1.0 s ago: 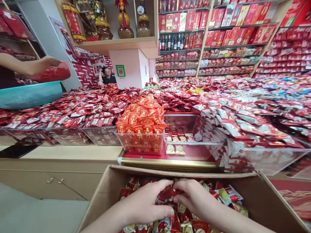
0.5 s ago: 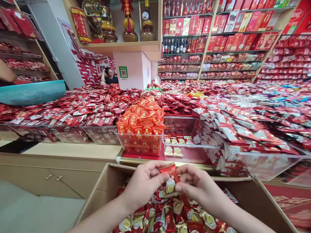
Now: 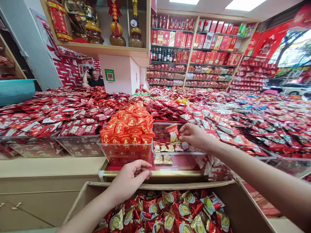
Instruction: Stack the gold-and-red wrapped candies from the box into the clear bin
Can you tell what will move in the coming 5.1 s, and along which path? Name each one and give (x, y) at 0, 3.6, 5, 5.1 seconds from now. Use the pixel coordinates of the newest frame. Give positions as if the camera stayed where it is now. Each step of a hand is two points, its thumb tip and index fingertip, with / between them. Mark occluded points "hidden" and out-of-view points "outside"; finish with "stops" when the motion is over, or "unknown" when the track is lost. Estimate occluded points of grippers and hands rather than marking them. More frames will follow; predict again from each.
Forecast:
gold-and-red wrapped candy: (173, 134) (176, 161) stops
left hand: (152, 171)/(153, 169) (150, 189)/(158, 182) (152, 184)/(150, 171) (150, 182)/(147, 170)
right hand: (179, 138)/(181, 134) outside/(150, 232) (165, 196)/(161, 188) (165, 197)/(161, 187)

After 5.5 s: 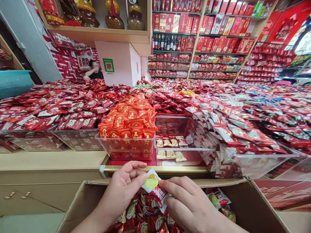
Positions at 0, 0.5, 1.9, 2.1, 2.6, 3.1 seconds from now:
left hand: (150, 174)/(147, 167) (141, 170)/(143, 165) (144, 183)/(149, 180) (144, 183)/(149, 181) (143, 183)/(148, 182) (148, 199)/(159, 199)
right hand: (168, 204)/(165, 203) (182, 133)/(182, 133) (178, 146)/(178, 142) (179, 146)/(179, 142) (173, 133)/(174, 130) (185, 222)/(175, 216)

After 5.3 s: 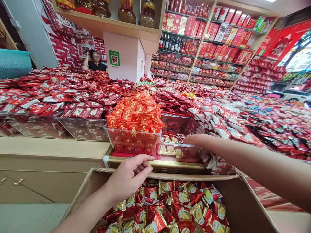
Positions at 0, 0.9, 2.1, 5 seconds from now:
left hand: (151, 168)/(155, 162) (151, 167)/(155, 163) (154, 163)/(156, 159) (152, 173)/(156, 172)
right hand: (191, 156)/(193, 154) (185, 151)/(187, 152) (161, 224)/(161, 222) (166, 125)/(167, 126)

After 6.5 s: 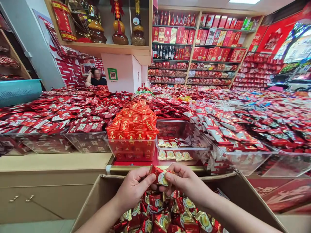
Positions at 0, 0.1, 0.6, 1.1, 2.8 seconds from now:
gold-and-red wrapped candy: (161, 176) (160, 176) (173, 126) (174, 141) hidden
left hand: (157, 176)/(162, 181) (157, 176)/(161, 182) (154, 170)/(155, 178) (156, 180)/(159, 181) (157, 173)/(161, 168)
right hand: (165, 174)/(166, 180) (165, 176)/(165, 181) (175, 133)/(175, 135) (167, 135)/(168, 137) (173, 213)/(171, 221)

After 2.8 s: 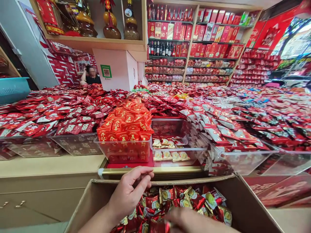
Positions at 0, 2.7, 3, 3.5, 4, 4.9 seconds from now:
left hand: (150, 177)/(155, 171) (143, 180)/(149, 180) stops
right hand: (167, 220)/(165, 228) (170, 137)/(170, 135) (165, 143)/(160, 140) (168, 140)/(168, 139) (174, 147)/(173, 144) (167, 148)/(166, 140)

